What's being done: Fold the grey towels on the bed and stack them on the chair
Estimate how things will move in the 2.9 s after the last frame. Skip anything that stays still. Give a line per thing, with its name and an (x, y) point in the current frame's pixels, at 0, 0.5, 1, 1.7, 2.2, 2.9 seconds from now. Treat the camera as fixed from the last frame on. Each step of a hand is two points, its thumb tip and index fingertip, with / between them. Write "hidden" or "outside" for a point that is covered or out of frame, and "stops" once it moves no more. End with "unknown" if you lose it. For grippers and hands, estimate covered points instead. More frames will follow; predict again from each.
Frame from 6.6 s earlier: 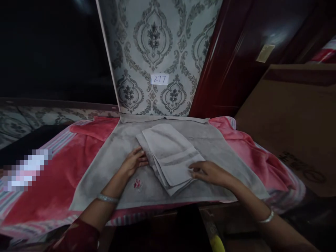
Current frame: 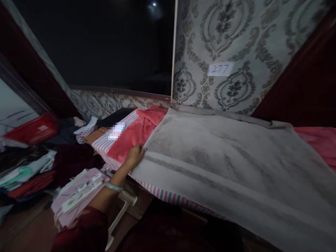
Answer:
grey towel: (231, 165) (191, 143) stops
smartphone: (117, 131) (117, 131) (117, 131) (117, 131) (115, 133) (110, 130)
left hand: (144, 149)/(143, 149) (119, 148)/(117, 147) (107, 152)/(106, 154) (118, 139)/(111, 132) (117, 142)/(112, 133) (112, 139)/(105, 129)

